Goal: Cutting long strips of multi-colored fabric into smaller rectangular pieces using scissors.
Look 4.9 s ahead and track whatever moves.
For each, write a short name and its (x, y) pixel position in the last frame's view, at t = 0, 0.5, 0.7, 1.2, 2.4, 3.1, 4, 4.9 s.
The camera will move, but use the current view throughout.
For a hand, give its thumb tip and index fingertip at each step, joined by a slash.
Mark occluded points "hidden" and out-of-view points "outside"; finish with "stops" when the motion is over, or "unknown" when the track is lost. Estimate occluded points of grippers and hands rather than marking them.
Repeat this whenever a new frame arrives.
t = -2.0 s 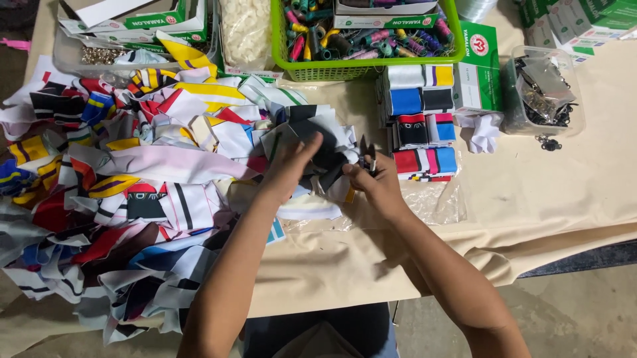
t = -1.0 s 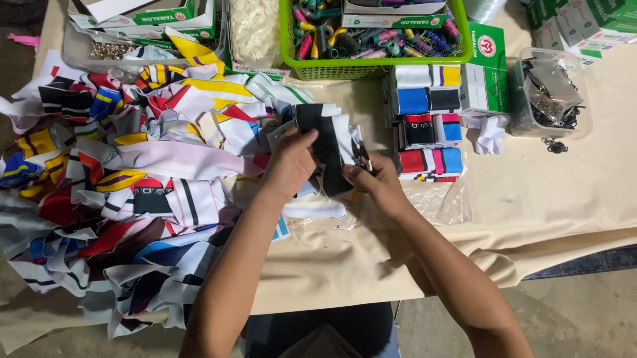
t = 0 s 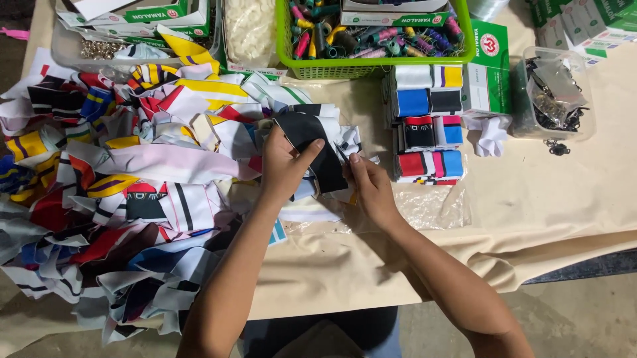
black and white fabric strip: (317, 150) (325, 147) (327, 149) (327, 153) (324, 154) (327, 159) (331, 151) (332, 152)
left hand: (321, 139)/(308, 127) (336, 150)/(320, 128) (342, 153)/(326, 132) (337, 144)/(326, 141) (334, 142)/(324, 144) (325, 138)/(326, 145) (341, 153)/(333, 140) (345, 156)/(336, 139)

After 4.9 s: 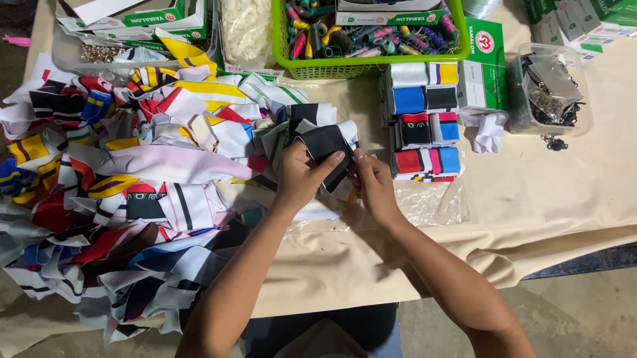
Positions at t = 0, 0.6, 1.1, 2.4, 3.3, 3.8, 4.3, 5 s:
left hand: (343, 154)/(334, 138) (344, 156)/(336, 139) (344, 157)/(336, 138) (344, 158)/(337, 142) (347, 160)/(340, 141) (349, 160)/(343, 141) stops

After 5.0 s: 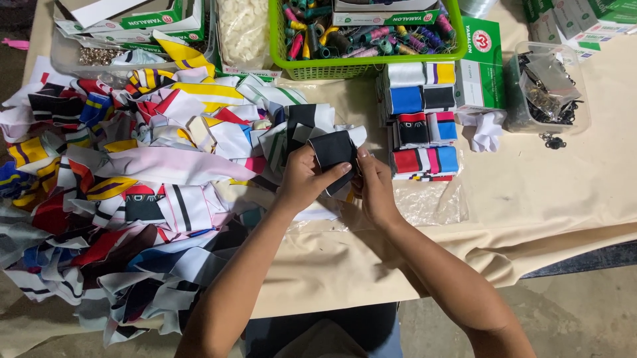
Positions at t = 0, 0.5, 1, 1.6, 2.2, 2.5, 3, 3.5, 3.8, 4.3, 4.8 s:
black thread snips: (357, 156) (358, 156) (355, 152) (364, 154) (362, 154) (369, 149) (369, 147) (398, 139) (362, 152) (366, 149) (352, 161)
black and white fabric strip: (335, 153) (336, 154) (324, 146) (329, 148) (321, 172) (327, 159) (310, 147) (276, 136) (315, 152) (327, 160) (303, 146)
left hand: (350, 164)/(345, 145) (351, 166)/(346, 145) (334, 156)/(327, 137) (345, 167)/(338, 131) (327, 133)/(328, 171) (316, 133)/(313, 151) (299, 112)/(295, 112) (268, 108)/(266, 110) (336, 149)/(332, 146) (339, 151)/(340, 166) (303, 127)/(308, 144)
right hand: (361, 149)/(357, 177) (362, 148)/(359, 177) (363, 146)/(351, 174) (344, 163)/(349, 167) (342, 165)/(345, 172) (347, 161)/(349, 163) (346, 162)/(349, 158) (366, 137)/(372, 135) (340, 158)/(341, 144) (345, 155)/(347, 157) (330, 165)/(341, 172)

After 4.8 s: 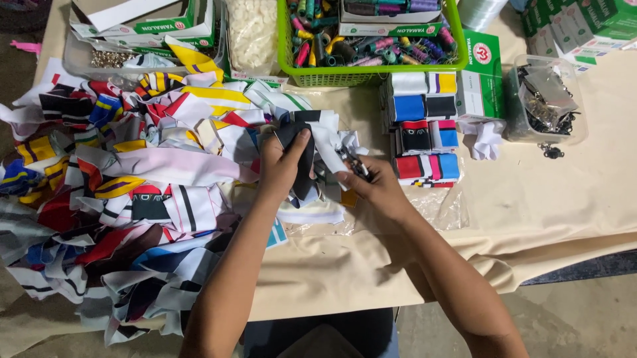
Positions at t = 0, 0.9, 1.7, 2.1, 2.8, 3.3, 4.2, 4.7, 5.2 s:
black thread snips: (356, 167) (338, 165) (367, 161) (365, 148) (341, 170) stops
black and white fabric strip: (309, 151) (300, 150) (328, 164) (320, 165) (316, 150) stops
left hand: (309, 133)/(314, 150) (293, 129)/(296, 131) (319, 143)/(319, 160) (345, 167)/(324, 148) (332, 160)/(322, 144) (334, 154)/(330, 155) (331, 145)/(326, 153) (333, 152)/(327, 158) (335, 152)/(328, 148)
right hand: (335, 170)/(345, 177) (343, 168)/(331, 156) (344, 170)/(352, 183) (359, 152)/(351, 161) (345, 161)/(339, 184) stops

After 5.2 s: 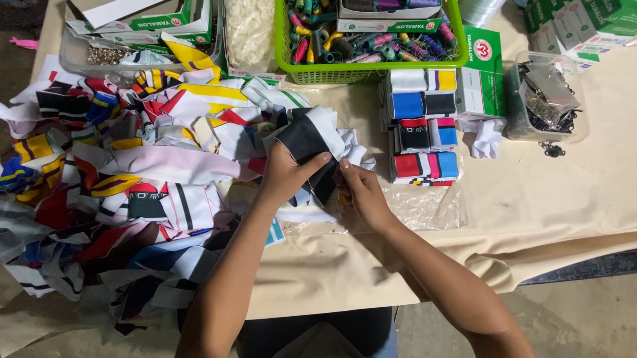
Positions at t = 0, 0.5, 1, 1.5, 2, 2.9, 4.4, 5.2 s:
left hand: (330, 149)/(324, 146) (332, 153)/(323, 145) (330, 153)/(322, 147) (331, 154)/(324, 148) (329, 152)/(326, 145) (335, 159)/(330, 151) (339, 162)/(333, 160) (334, 155)/(331, 156)

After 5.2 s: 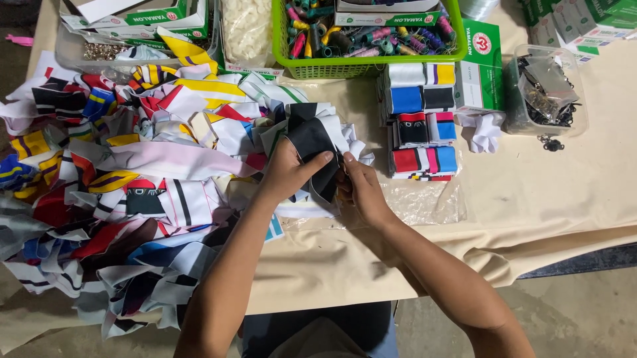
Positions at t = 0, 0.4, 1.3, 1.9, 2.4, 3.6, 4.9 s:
black thread snips: (341, 161) (340, 160) (339, 160) (339, 161) (342, 161) (339, 159) (367, 155)
black and white fabric strip: (317, 146) (317, 147) (315, 146) (317, 148) (319, 149) (313, 145) (301, 141)
left hand: (332, 150)/(329, 152) (334, 149)/(331, 153) (329, 150)/(325, 151) (334, 153)/(331, 154) (335, 153)/(332, 156) (327, 152)/(325, 149) (296, 124)/(291, 123)
right hand: (347, 152)/(339, 180) (345, 152)/(339, 181) (343, 152)/(343, 182) (344, 153)/(343, 182) (348, 152)/(341, 182) (348, 153)/(338, 180) (345, 171)/(354, 178)

